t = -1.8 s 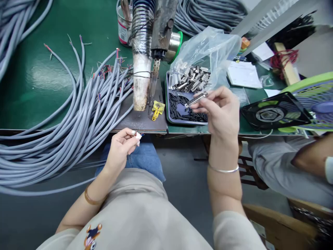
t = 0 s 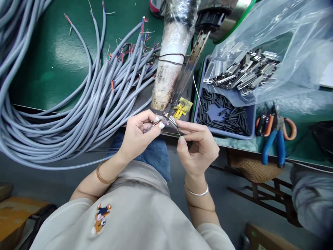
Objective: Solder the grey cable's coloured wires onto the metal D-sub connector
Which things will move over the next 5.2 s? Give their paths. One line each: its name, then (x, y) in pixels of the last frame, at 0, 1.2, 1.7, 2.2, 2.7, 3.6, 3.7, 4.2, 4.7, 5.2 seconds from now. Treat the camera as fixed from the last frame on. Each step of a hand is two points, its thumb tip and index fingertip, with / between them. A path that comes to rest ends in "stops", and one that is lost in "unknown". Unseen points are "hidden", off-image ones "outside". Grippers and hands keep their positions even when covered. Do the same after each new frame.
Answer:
left hand: (168, 126)/(156, 129) (168, 125)/(157, 127) (168, 125)/(158, 127) (165, 125)/(160, 128) (163, 125)/(161, 129) stops
right hand: (176, 137)/(178, 142) (175, 133)/(176, 138) (174, 134)/(174, 140) (173, 131)/(175, 136) (172, 130)/(173, 136) (171, 128)/(172, 133) stops

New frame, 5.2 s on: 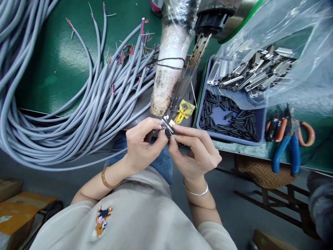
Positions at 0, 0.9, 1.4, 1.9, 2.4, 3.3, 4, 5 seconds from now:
metal D-sub connector: (168, 125) (167, 126) (168, 123) (168, 124) (169, 124) (167, 124) (168, 125) (165, 156)
grey cable with coloured wires: (55, 169) (59, 173) (58, 170) (59, 169) (55, 169) (56, 168) (56, 168) (52, 181)
thin solder wire: (194, 94) (194, 93) (192, 95) (195, 94) (192, 95) (192, 94) (194, 92) (199, 141)
left hand: (163, 129)/(163, 134) (161, 132)/(162, 134) (161, 129)/(163, 133) (162, 130)/(162, 135) (163, 128)/(163, 133) (162, 128)/(162, 132) (163, 130)/(161, 135) (165, 151)/(159, 149)
right hand: (171, 134)/(171, 140) (171, 135)/(172, 142) (170, 132)/(171, 136) (170, 134)/(172, 141) (170, 132)/(172, 135) (168, 132)/(171, 135) (170, 133)/(172, 140) (181, 175)/(174, 167)

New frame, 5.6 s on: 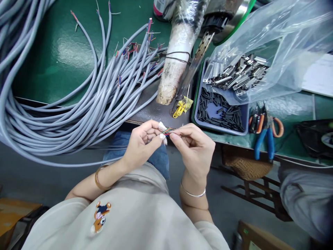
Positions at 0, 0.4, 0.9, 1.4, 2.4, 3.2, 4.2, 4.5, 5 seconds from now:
left hand: (172, 138)/(164, 133) (174, 152)/(173, 155) (174, 138)/(167, 134) (170, 136)/(166, 133) (168, 136)/(160, 134) (171, 139)/(164, 136) (174, 144)/(165, 137) (173, 144)/(167, 139) (179, 148)/(168, 142)
right hand: (170, 133)/(169, 136) (165, 136)/(167, 139) (172, 134)/(170, 137) (174, 134)/(170, 128) (169, 145)/(168, 145) (170, 139)/(165, 137) (170, 139)/(166, 139) (170, 139)/(168, 140) (177, 138)/(173, 141)

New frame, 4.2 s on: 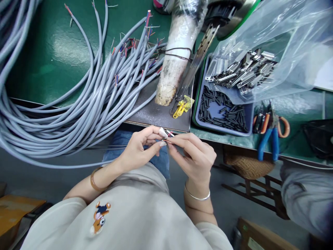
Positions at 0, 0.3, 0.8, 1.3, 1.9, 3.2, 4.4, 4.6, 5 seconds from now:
metal D-sub connector: (169, 133) (169, 135) (172, 140) (169, 137) (168, 129) (173, 114) stops
grey cable with coloured wires: (55, 167) (54, 166) (53, 167) (52, 167) (57, 166) (63, 153) (59, 155) stops
thin solder wire: (192, 101) (191, 101) (193, 97) (196, 108) (194, 99) (193, 90) (195, 88) (190, 91) (189, 93)
left hand: (173, 147)/(165, 139) (172, 147)/(166, 140) (178, 152)/(167, 144) (174, 144)/(163, 141) (174, 141)/(162, 138) (168, 117)/(164, 122) (165, 118)/(162, 122) (165, 117)/(162, 122) (164, 120)/(163, 123)
right hand: (169, 141)/(165, 141) (170, 141)/(167, 142) (177, 141)/(172, 143) (182, 142)/(180, 146) (174, 136)/(174, 139) (175, 124)/(177, 127) (173, 123)/(177, 130) (173, 121)/(176, 125) (171, 124)/(173, 130)

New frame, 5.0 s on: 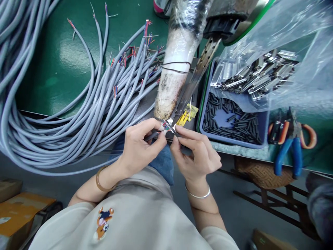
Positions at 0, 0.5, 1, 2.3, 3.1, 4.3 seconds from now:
metal D-sub connector: (171, 126) (169, 126) (171, 126) (172, 138) (165, 146) (174, 155)
grey cable with coloured wires: (55, 174) (62, 177) (61, 174) (54, 179) (50, 186) (53, 185)
thin solder wire: (190, 104) (193, 113) (188, 111) (189, 117) (188, 128) hidden
left hand: (163, 133)/(162, 137) (165, 134)/(162, 137) (164, 130)/(161, 134) (164, 141)/(162, 142) (164, 154)/(159, 145) (153, 155)/(159, 159)
right hand: (171, 136)/(173, 143) (175, 134)/(176, 141) (172, 132)/(175, 137) (177, 143)/(174, 144) (173, 153)/(168, 152) (174, 158)/(177, 168)

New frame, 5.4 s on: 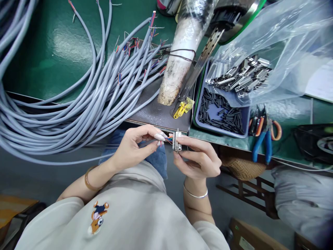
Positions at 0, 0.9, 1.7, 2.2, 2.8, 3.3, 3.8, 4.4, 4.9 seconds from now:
metal D-sub connector: (177, 141) (176, 145) (169, 132) (166, 131) (171, 132) (167, 132) (177, 130) (168, 116) (171, 115)
grey cable with coloured wires: (55, 163) (55, 164) (54, 163) (52, 164) (51, 162) (49, 163) (58, 163) (61, 158) (63, 151)
thin solder wire: hidden hidden hidden (189, 119) (203, 117) (195, 120) (202, 121) hidden hidden
left hand: (165, 144)/(163, 144) (170, 156)/(163, 151) (164, 142)/(162, 143) (159, 138)/(158, 132) (160, 138)/(157, 139) (168, 145)/(162, 139) (170, 137)/(160, 132) (166, 122)/(162, 124) (167, 119)/(164, 121)

